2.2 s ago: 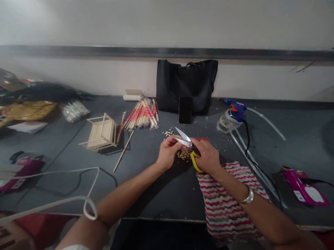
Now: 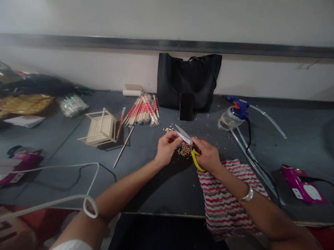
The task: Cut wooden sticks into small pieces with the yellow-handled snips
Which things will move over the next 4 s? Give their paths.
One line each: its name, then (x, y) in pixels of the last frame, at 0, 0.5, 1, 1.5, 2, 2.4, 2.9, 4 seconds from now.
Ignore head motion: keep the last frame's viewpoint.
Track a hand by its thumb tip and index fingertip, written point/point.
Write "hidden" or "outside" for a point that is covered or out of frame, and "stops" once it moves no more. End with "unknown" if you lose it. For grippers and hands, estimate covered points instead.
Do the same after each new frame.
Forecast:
yellow-handled scissors: (193, 145) (193, 143) (193, 143) (193, 142) (201, 137) stops
left hand: (187, 138)/(182, 138) (184, 136)/(182, 136) (186, 137)/(182, 136) (185, 136)/(182, 138) (173, 134)/(175, 135) (171, 136)/(174, 135) (177, 148)/(178, 150) (183, 141)/(180, 141)
right hand: (194, 148)/(188, 139) (192, 145)/(190, 136) (194, 148)/(189, 137) (193, 146)/(190, 137) (195, 139)/(196, 135) stops

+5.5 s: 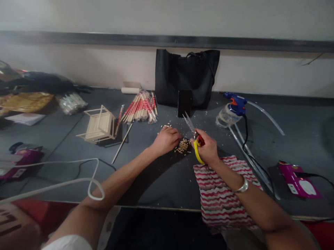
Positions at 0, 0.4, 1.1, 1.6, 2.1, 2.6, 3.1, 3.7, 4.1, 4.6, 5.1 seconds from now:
yellow-handled scissors: (196, 135) (195, 136) (191, 138) stops
left hand: (178, 138)/(180, 139) (181, 141)/(183, 144) (181, 128)/(178, 127) (182, 131)/(179, 128) (184, 131)/(180, 129) (185, 132)/(181, 130) stops
right hand: (191, 138)/(191, 131) (191, 140)/(190, 131) (193, 143)/(188, 132) (194, 143)/(188, 131) (192, 144)/(188, 131) (190, 143)/(187, 132) (188, 143)/(186, 132) (192, 144)/(186, 132) stops

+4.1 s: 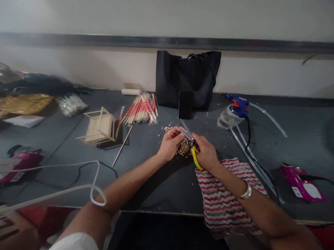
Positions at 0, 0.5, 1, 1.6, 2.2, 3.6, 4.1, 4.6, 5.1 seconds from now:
yellow-handled scissors: (193, 141) (192, 141) (192, 140) (194, 139) (194, 139) (202, 134) (201, 133) (200, 132) (194, 139)
left hand: (189, 134)/(185, 132) (189, 134)/(184, 134) (188, 134)/(184, 134) (186, 130)/(184, 130) (187, 134)/(184, 132) (172, 128)/(173, 130) (181, 135)/(183, 135) (186, 141)/(185, 143) (186, 131)/(183, 132)
right hand: (194, 147)/(189, 134) (194, 148)/(188, 134) (195, 146)/(188, 136) (195, 143)/(191, 133) (195, 143)/(191, 131) (199, 136)/(198, 128) (197, 136)/(198, 129) (195, 136)/(197, 129) (193, 143)/(190, 132)

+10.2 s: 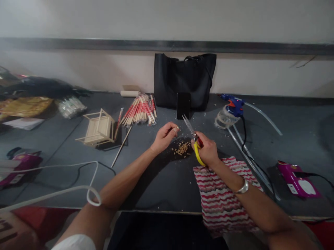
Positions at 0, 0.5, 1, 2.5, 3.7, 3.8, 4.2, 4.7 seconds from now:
left hand: (178, 128)/(176, 132) (168, 131)/(167, 132) (184, 144)/(182, 146) (181, 145)/(181, 146) (188, 129)/(185, 129) (188, 129)/(185, 129) (187, 132)/(184, 132) (187, 132)/(184, 132)

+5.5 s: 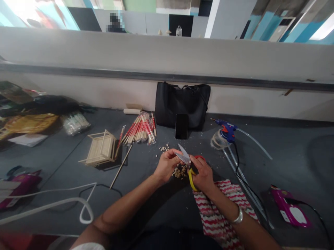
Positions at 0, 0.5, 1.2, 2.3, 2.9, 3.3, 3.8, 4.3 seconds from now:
yellow-handled scissors: (190, 163) (190, 161) (190, 162) (189, 162) (189, 162) (189, 162) (197, 156) (195, 157)
left hand: (185, 157)/(181, 155) (184, 154)/(179, 154) (182, 153)/(180, 152) (183, 157)/(177, 149) (184, 156)/(176, 151) (183, 155)/(176, 151) (174, 151)/(175, 150) (180, 161)/(181, 162)
right hand: (191, 167)/(186, 156) (191, 167)/(186, 156) (189, 165)/(186, 154) (193, 167)/(186, 153) (193, 168)/(185, 153) (193, 168)/(186, 155) (195, 159)/(194, 151) (193, 160)/(192, 152)

